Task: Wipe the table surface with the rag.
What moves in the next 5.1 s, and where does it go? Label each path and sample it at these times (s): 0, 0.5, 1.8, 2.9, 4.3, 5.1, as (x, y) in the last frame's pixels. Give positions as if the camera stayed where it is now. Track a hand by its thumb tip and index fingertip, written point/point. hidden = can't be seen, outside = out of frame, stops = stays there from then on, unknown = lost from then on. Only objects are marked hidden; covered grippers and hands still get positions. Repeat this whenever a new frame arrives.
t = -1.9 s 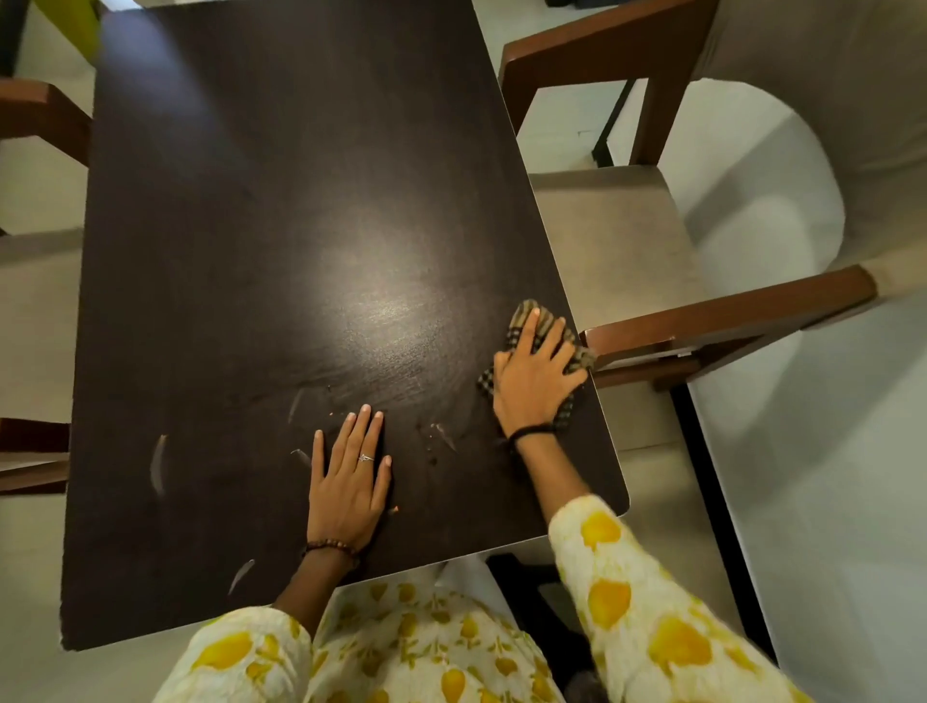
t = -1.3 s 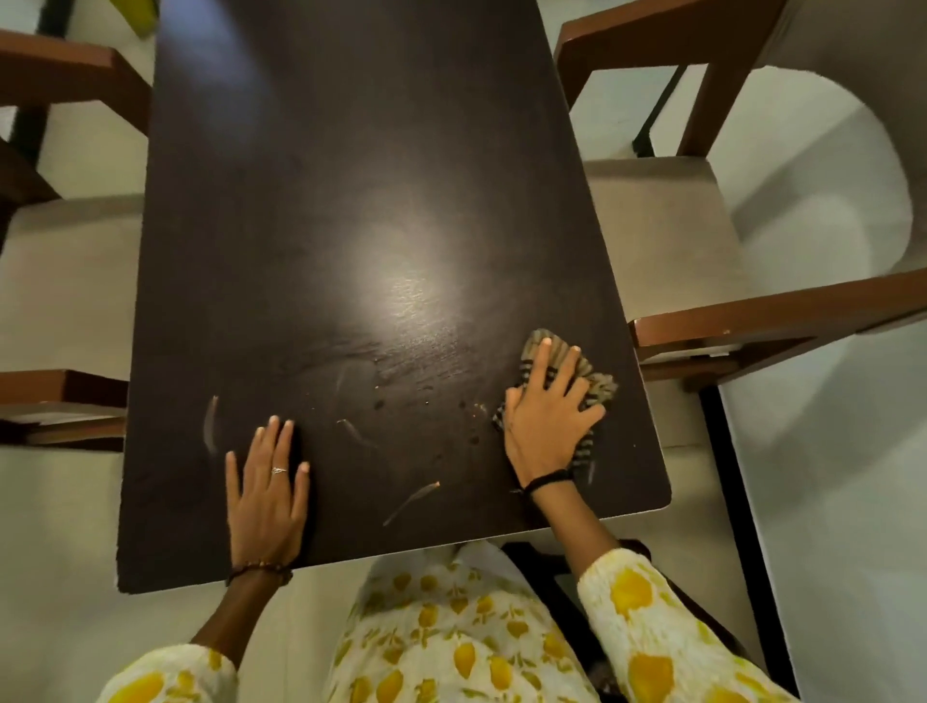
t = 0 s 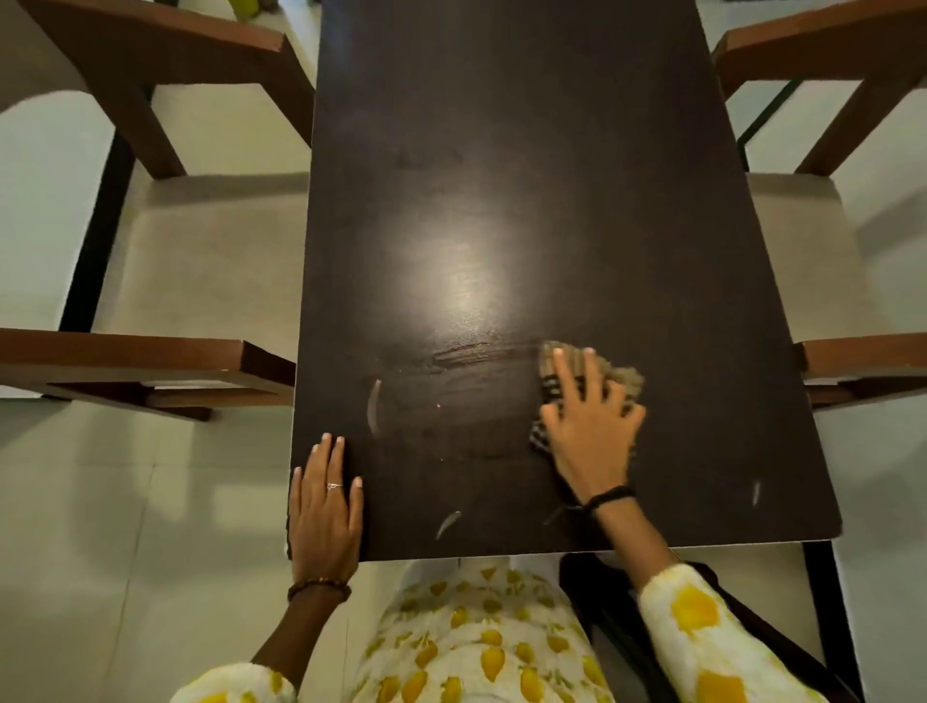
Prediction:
brown checkered rag: (585, 396) (427, 395) (336, 398) (413, 423) (540, 368) (619, 398)
left hand: (357, 474)/(336, 440) (346, 476)/(336, 440) (332, 477)/(301, 431) (345, 478)/(308, 430) (480, 470)/(442, 425) (528, 487)/(474, 449)
right hand: (553, 408)/(565, 362) (386, 404)/(402, 357) (311, 445)/(294, 412) (412, 464)/(371, 465) (521, 395)/(485, 378) (599, 438)/(560, 422)

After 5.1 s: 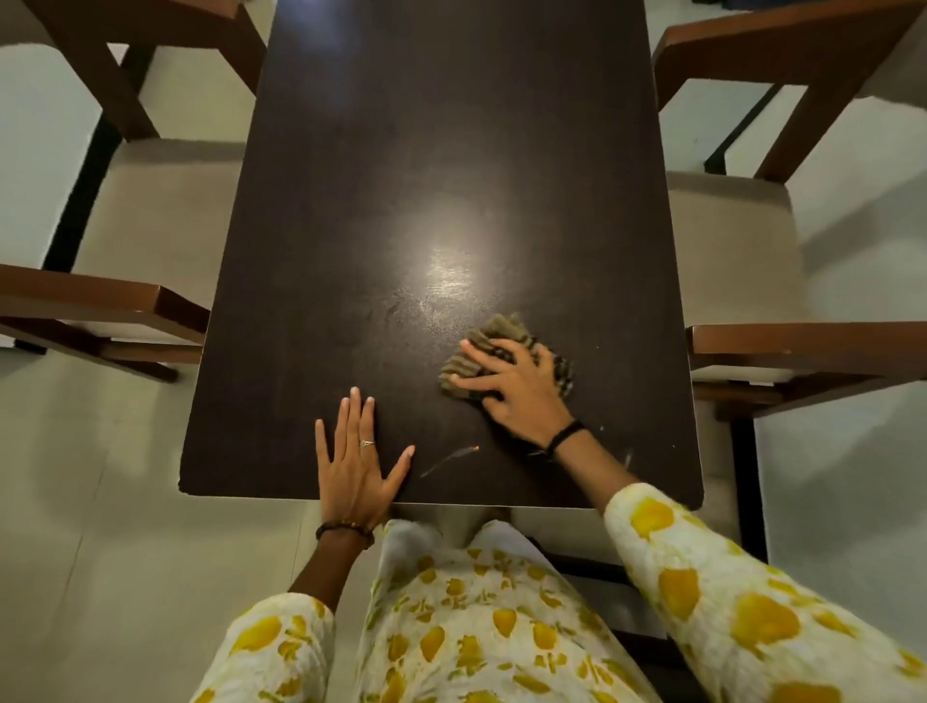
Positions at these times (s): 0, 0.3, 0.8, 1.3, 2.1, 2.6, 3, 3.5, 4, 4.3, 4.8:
brown checkered rag: (505, 364) (544, 355) (592, 412) (669, 411) (689, 456) (548, 466) (575, 460) (370, 447) (345, 443) (251, 435) (233, 472)
left hand: (408, 440)/(368, 404) (417, 442)/(386, 401) (496, 449)/(470, 402) (506, 465)/(497, 415) (504, 463)/(498, 415) (396, 440)/(394, 393) (268, 434)/(253, 389) (225, 428)/(222, 386) (190, 427)/(192, 385) (157, 423)/(202, 397) (127, 402)/(198, 388)
right hand: (482, 400)/(449, 383) (527, 385)/(495, 376) (562, 432)/(536, 400) (637, 398)/(646, 360) (654, 452)/(662, 408) (515, 479)/(517, 428) (531, 453)/(562, 412) (335, 466)/(352, 411) (300, 451)/(331, 399) (202, 456)/(226, 401) (222, 519)/(175, 473)

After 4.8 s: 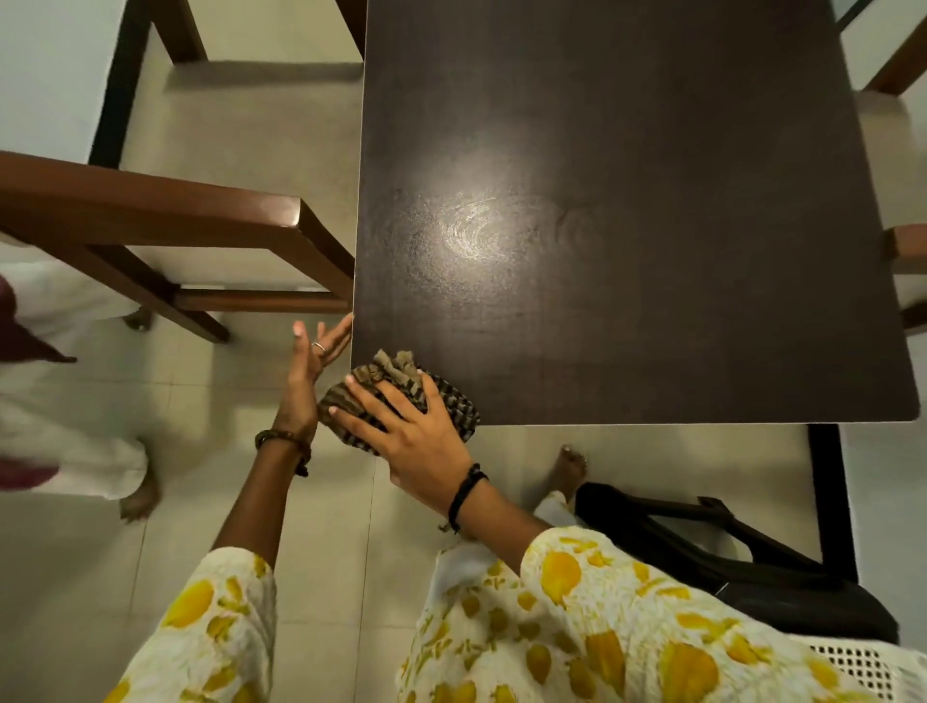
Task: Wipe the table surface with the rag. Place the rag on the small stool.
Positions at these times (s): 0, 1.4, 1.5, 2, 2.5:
brown checkered rag: (398, 403) outside outside outside outside
left hand: (301, 323)/(357, 312) outside outside (730, 676)/(808, 639) (758, 656)/(805, 631)
right hand: (391, 453)/(344, 404) outside outside outside (816, 693)/(842, 691)

